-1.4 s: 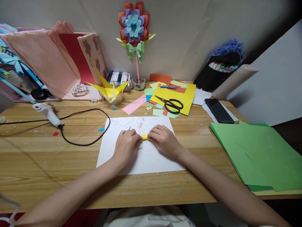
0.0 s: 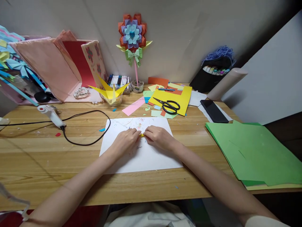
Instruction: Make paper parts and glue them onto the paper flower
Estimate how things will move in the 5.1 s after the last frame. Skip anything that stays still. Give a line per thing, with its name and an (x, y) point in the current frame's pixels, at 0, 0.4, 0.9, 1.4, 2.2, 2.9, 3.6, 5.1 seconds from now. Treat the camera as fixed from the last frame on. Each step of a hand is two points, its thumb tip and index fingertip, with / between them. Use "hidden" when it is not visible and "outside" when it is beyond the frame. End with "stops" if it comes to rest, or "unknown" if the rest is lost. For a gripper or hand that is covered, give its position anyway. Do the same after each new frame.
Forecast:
yellow pleated paper leaf: (142, 135) (143, 138) (143, 138) (143, 139) (142, 139) (144, 137) (142, 140) (140, 125)
left hand: (138, 136)/(139, 136) (141, 138)/(140, 141) (139, 138)/(138, 141) (139, 143)/(138, 147) (142, 141)/(141, 140) (143, 139)/(143, 138) (143, 140)/(142, 149) (138, 121)/(136, 120)
right hand: (147, 136)/(146, 137) (147, 138)/(145, 139) (147, 139)/(145, 140) (146, 141)/(148, 144) (146, 140)/(145, 141) (149, 138)/(147, 140) (149, 140)/(143, 142) (148, 127)/(148, 129)

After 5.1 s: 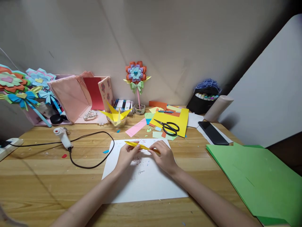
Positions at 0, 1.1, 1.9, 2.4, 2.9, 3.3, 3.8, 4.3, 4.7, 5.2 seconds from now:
yellow pleated paper leaf: (143, 147) (144, 139) (143, 133) (146, 123) (151, 117) (150, 114) (139, 114) (150, 123) stops
left hand: (141, 144)/(139, 142) (144, 127)/(144, 129) (149, 126)/(151, 130) (146, 123)/(152, 122) (149, 125)/(153, 118) (149, 123)/(153, 122) (141, 120)/(143, 124) (151, 125)/(154, 130) (151, 125)/(152, 129) (155, 126)/(155, 133)
right hand: (151, 150)/(151, 151) (147, 132)/(141, 129) (148, 129)/(147, 130) (145, 125)/(144, 126) (148, 122)/(145, 121) (149, 120)/(144, 122) (158, 114)/(151, 114) (155, 117)/(153, 119) (155, 115)/(155, 117) (159, 114)/(158, 112)

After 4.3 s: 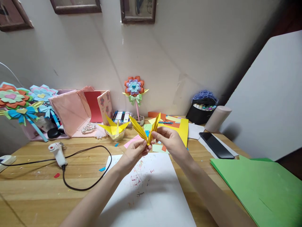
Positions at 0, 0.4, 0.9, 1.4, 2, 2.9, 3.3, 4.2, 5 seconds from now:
left hand: (149, 141)/(153, 146) (149, 141)/(151, 145) (153, 142)/(154, 149) (154, 147)/(153, 152) (149, 141)/(148, 143) (148, 139)/(147, 143) (150, 140)/(148, 142) (140, 136)/(140, 137) (128, 127)/(126, 134)
right hand: (152, 133)/(151, 134) (153, 131)/(153, 132) (157, 130)/(156, 127) (153, 133)/(154, 134) (152, 129)/(155, 131) (159, 123)/(152, 130) (146, 137)/(143, 139) (139, 145)/(142, 149) (140, 146)/(144, 149)

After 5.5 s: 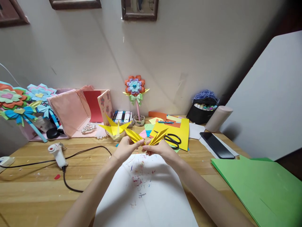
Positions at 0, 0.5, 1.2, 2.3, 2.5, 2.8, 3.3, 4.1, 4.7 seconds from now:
yellow pleated paper leaf: (147, 142) (145, 139) (162, 120) (176, 98) (179, 98) (175, 97) (171, 98) (170, 99) (168, 99)
red, purple and blue paper flower with pink stem and green bow: (135, 91) (135, 91) (135, 88) (159, 85) (162, 90) (157, 91) (155, 91) (154, 91) (151, 90)
left hand: (146, 140)/(144, 142) (146, 140)/(145, 142) (138, 118)/(140, 119) (162, 120)/(163, 127) (161, 123)/(163, 130) (156, 122)/(159, 128) (155, 123)/(158, 129) (154, 123)/(157, 128) (152, 121)/(156, 127)
right hand: (144, 147)/(143, 147) (147, 139)/(146, 142) (167, 121)/(166, 123) (161, 107)/(161, 109) (160, 107)/(160, 107) (163, 105)/(164, 105) (161, 107)/(163, 110) (159, 107)/(159, 106) (158, 107)/(157, 108)

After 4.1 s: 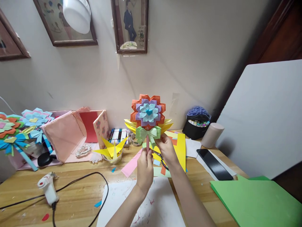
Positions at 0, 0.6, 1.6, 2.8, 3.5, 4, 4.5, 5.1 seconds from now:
yellow pleated paper leaf: (164, 128) (162, 128) (164, 127) (164, 127) (156, 132) (156, 130) (153, 133) (152, 133)
red, purple and blue paper flower with pink stem and green bow: (148, 120) (146, 119) (148, 120) (148, 120) (143, 127) (143, 126) (139, 127) (138, 127)
left hand: (150, 151)/(154, 155) (148, 150)/(152, 155) (150, 151)/(153, 157) (150, 151)/(153, 156) (147, 151)/(150, 156) (147, 151)/(150, 156) (142, 154)/(147, 159) (142, 155)/(147, 159)
right hand: (154, 136)/(154, 134) (153, 136)/(152, 136) (156, 135)/(155, 135) (155, 134)/(154, 133) (150, 138)/(150, 137) (148, 140)/(148, 136) (146, 143)/(147, 137) (144, 144)/(145, 139)

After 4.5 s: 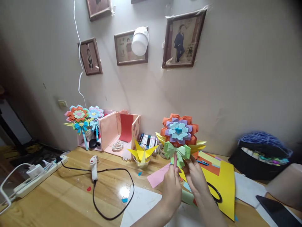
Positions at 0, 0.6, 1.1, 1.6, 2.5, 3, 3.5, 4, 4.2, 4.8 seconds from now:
yellow pleated paper leaf: (194, 148) (194, 148) (195, 147) (191, 148) (217, 163) (220, 170) stops
red, purple and blue paper flower with pink stem and green bow: (179, 138) (177, 138) (178, 138) (177, 133) (176, 132) (171, 124) (158, 130) (149, 134) (149, 134) (189, 112)
left hand: (176, 168)/(181, 175) (176, 169)/(181, 175) (176, 169)/(181, 175) (175, 164)/(178, 171) (177, 159)/(175, 164) (172, 155)/(170, 153) (155, 146)/(153, 142) (154, 146)/(153, 143) stops
right hand: (182, 157)/(183, 151) (181, 157)/(181, 153) (183, 155)/(183, 152) (185, 152)/(184, 151) (216, 164)/(212, 165) (163, 175)/(163, 179) (156, 186)/(157, 186) (154, 186)/(154, 188) (153, 186)/(153, 188) (165, 141)/(164, 141)

